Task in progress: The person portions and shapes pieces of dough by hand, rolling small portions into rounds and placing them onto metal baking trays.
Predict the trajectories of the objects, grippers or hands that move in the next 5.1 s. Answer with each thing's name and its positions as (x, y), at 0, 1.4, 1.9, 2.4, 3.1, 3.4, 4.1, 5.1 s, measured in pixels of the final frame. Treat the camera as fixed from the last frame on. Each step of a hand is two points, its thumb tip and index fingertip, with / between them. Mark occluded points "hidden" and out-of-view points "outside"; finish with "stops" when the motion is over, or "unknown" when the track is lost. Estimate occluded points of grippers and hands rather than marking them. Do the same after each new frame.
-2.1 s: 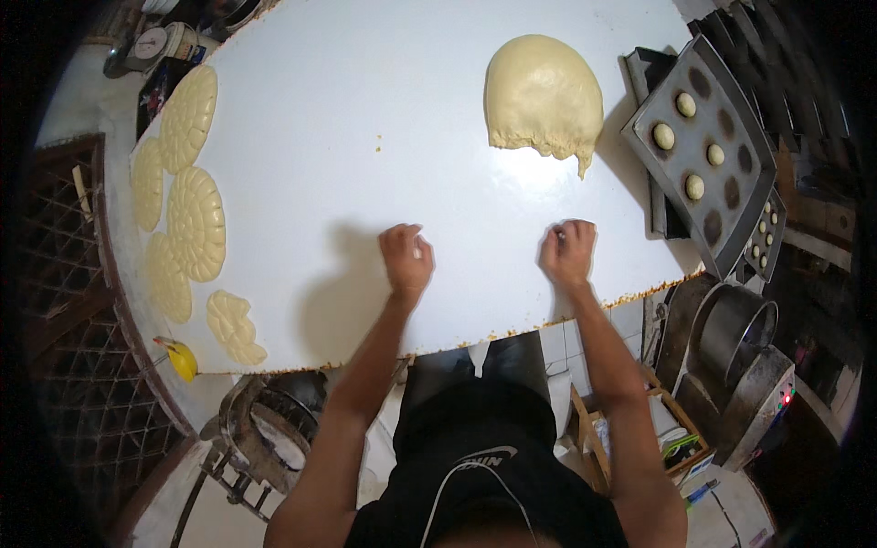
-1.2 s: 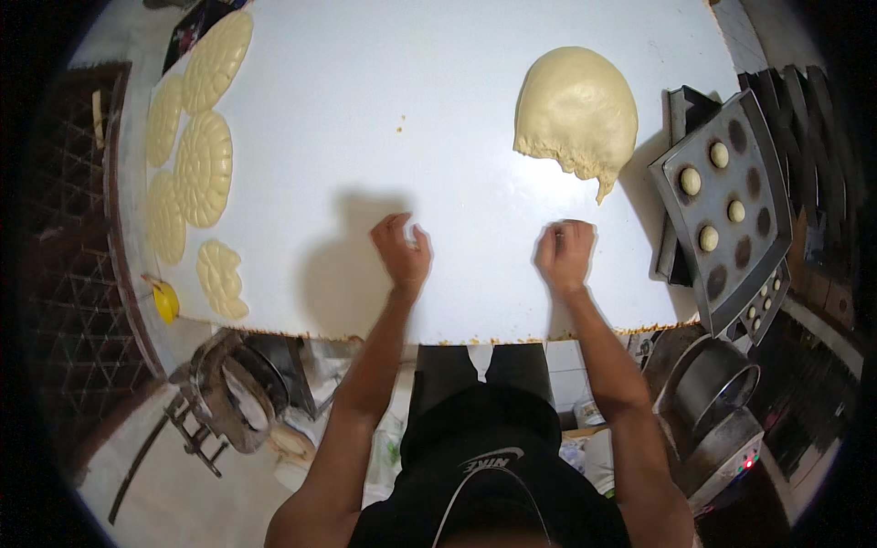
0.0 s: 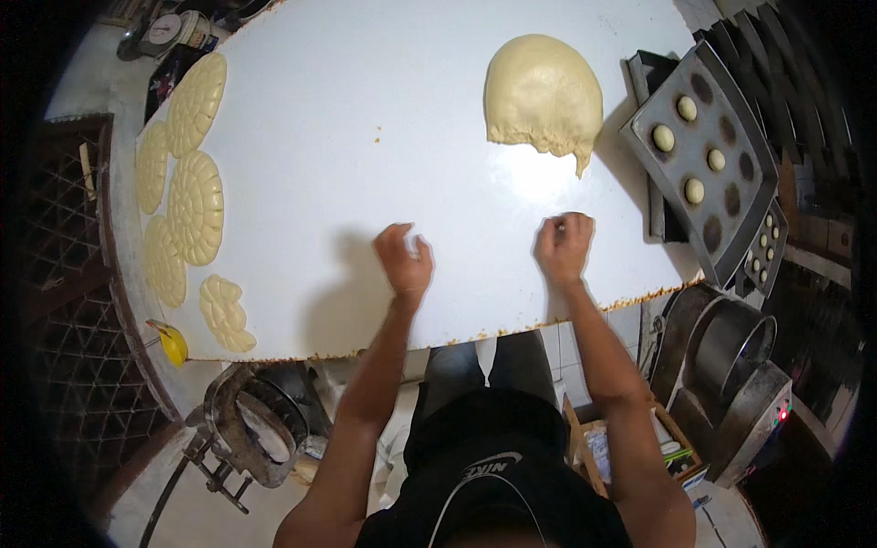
small dough ball: (562, 230) (563, 278) (534, 301) (530, 269) (501, 306) (669, 268) (702, 236) (702, 236)
small dough ball: (410, 245) (404, 281) (437, 301) (436, 271) (452, 304) (458, 318) (757, 209) (738, 197)
left hand: (417, 249)/(410, 240) (422, 276)/(417, 265) (437, 284)/(433, 272) (437, 268)/(431, 259) (448, 319)/(444, 296) (457, 325)/(455, 305) (739, 220)/(748, 195) (514, 205)/(483, 189)
right hand: (549, 234)/(556, 235) (547, 268)/(550, 266) (526, 283)/(531, 284) (526, 259)/(532, 261) (496, 315)/(500, 303) (661, 276)/(681, 261) (700, 299)/(712, 293) (725, 208)/(735, 194)

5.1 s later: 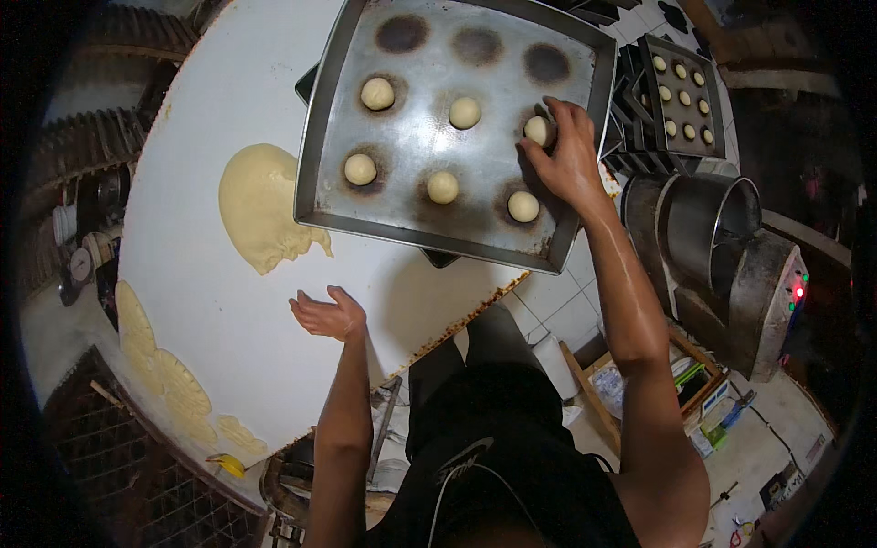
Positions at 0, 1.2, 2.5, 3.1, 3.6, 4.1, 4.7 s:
left hand: (329, 286)/(298, 293) (326, 283)/(294, 287) (322, 277)/(291, 284) (328, 278)/(296, 283) (358, 305)/(335, 287) (273, 417)/(277, 406) (243, 400)/(248, 398)
right hand: (540, 146)/(548, 115) (544, 230)/(548, 186) (522, 210)/(520, 208) (446, 307)/(447, 305) (422, 285)/(425, 275) (252, 394)/(248, 383) (236, 401)/(234, 392)

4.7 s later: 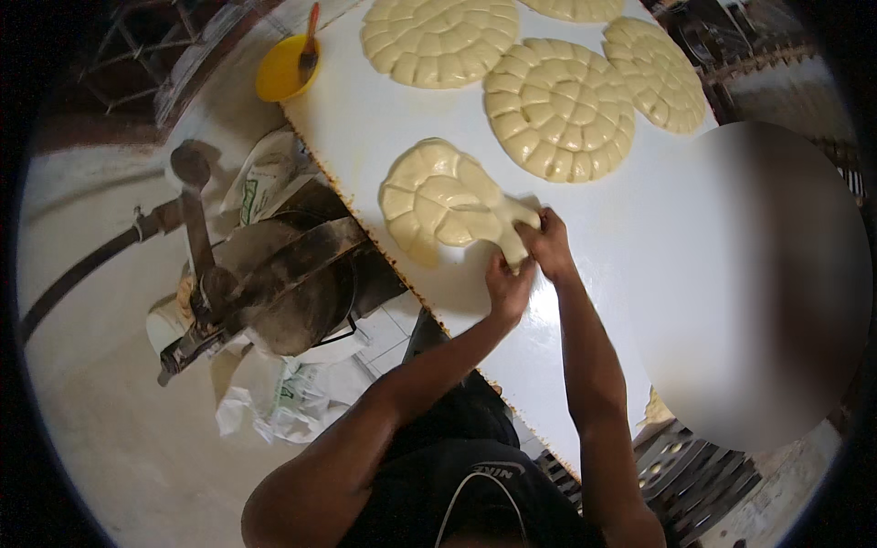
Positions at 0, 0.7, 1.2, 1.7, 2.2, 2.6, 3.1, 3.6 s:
small dough ball: (526, 218) (659, 453) (604, 402) (559, 427) (571, 404) (566, 418) (574, 428) (581, 436)
small dough ball: (513, 249) (623, 335) (580, 342) (543, 341) (550, 339) (548, 315) (576, 350) hidden
left hand: (524, 256)/(513, 250) (603, 360)/(619, 352) (579, 354)/(591, 344) (558, 347)/(567, 344) (563, 334)/(573, 333) (560, 326)/(569, 326) (587, 359)/(593, 351) (617, 400)/(618, 398)
right hand: (514, 225)/(518, 216) (646, 447)/(653, 452) (598, 401)/(606, 402) (569, 412)/(574, 415) (582, 396)/(584, 402) (576, 403)/(579, 407) (645, 390)/(650, 391) (590, 430)/(586, 432)

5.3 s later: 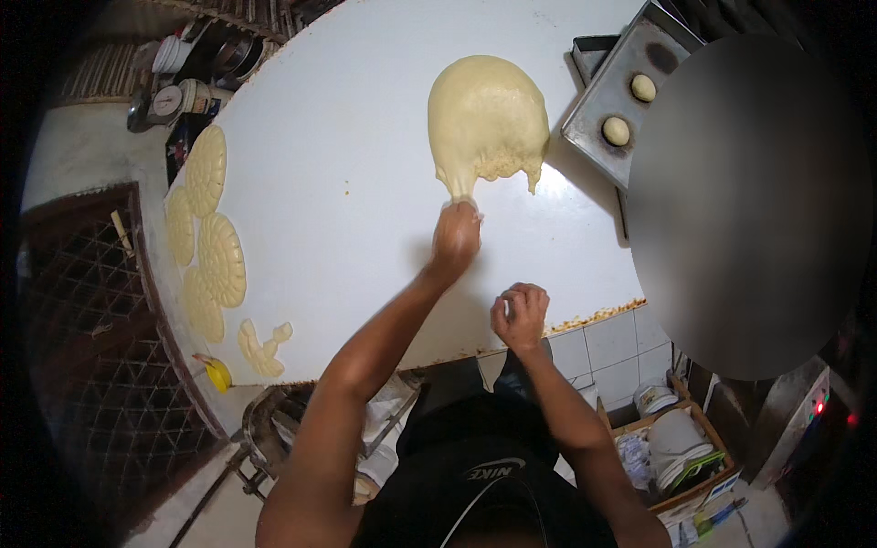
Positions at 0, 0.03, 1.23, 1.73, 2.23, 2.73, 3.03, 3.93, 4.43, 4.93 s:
small dough ball: (510, 310) (513, 308) (505, 319) (495, 282) (515, 276) (521, 313) (505, 311) (505, 296) (500, 295) (497, 294)
small dough ball: hidden hidden (420, 309) (418, 284) (395, 288) (408, 328) (402, 326) (403, 331) (392, 321) (381, 311)
left hand: (473, 220)/(470, 217) (472, 244)/(468, 239) (424, 293)/(419, 286) (426, 282)/(418, 274) (408, 285)/(398, 281) (412, 311)/(406, 309) (405, 312)/(397, 304) (406, 313)/(398, 306) (413, 301)/(403, 289) (395, 300)/(385, 294)
right hand: (503, 300)/(506, 295) (504, 301)/(507, 296) (497, 305)/(500, 302) (492, 282)/(492, 280) (498, 278)/(498, 274) (505, 302)/(506, 299) (490, 299)/(492, 297) (494, 289)/(497, 286) (489, 288)/(492, 286) (486, 285)/(491, 283)

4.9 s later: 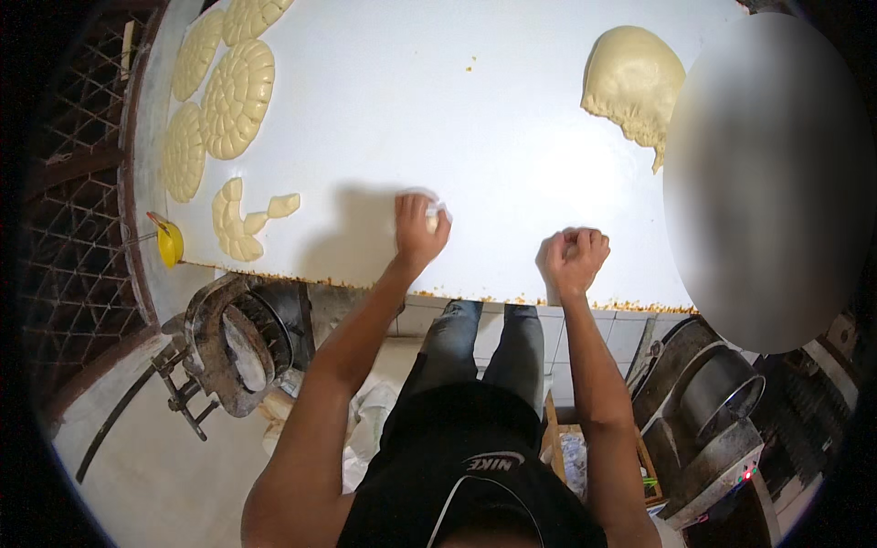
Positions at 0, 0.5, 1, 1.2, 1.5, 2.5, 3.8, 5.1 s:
small dough ball: (570, 249) (560, 274) (570, 240) (579, 244) (576, 255) (791, 192) stops
small dough ball: (432, 219) (453, 260) (458, 217) (429, 212) (433, 221) (781, 160) (777, 135) (774, 143)
left hand: (452, 212)/(448, 201) (455, 242)/(455, 232) (463, 229)/(458, 212) (441, 216)/(438, 203) (451, 226)/(442, 207) (781, 176)/(784, 149) (566, 159)/(539, 144) (586, 170)/(555, 147)
right hand: (563, 236)/(570, 236) (558, 264)/(561, 261) (558, 242)/(562, 241) (561, 235)/(569, 231) (552, 252)/(560, 250) (780, 203)/(798, 204) (780, 172)/(791, 162) (765, 140)/(783, 134)

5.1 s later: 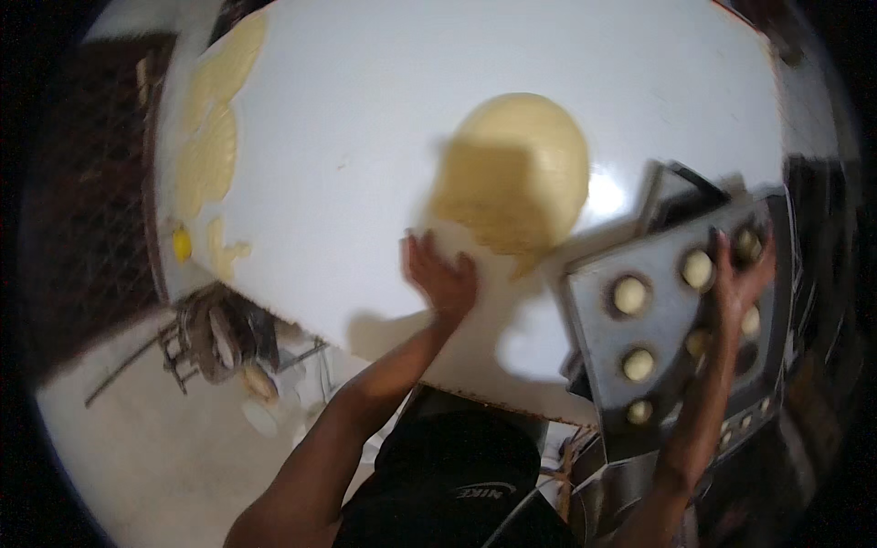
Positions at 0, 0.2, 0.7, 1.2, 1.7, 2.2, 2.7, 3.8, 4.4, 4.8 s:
small dough piece: (241, 249) (241, 249) (241, 249) (254, 261) (401, 306) (403, 330) (395, 344) (395, 318) (444, 352) (479, 374)
small dough piece: (221, 257) (221, 257) (221, 257) (226, 266) (276, 272) (302, 264) (322, 281) (321, 255) (403, 313) hidden
left hand: (460, 256)/(423, 235) (484, 258)/(441, 228) (321, 283)/(309, 272) (248, 258)/(248, 250) (303, 277)/(292, 250) (328, 260)/(321, 251) (331, 261)/(326, 254) (336, 250)/(333, 237) (414, 302)/(419, 286) (510, 283)/(512, 277)
right hand: (734, 237)/(766, 232) (718, 283)/(749, 265) (347, 280)/(353, 262) (277, 257)/(273, 246) (417, 319)/(435, 314) (412, 308)/(416, 307) (402, 331)/(403, 328) (408, 310)/(408, 310) (480, 299)/(478, 291) (473, 345)/(473, 352)

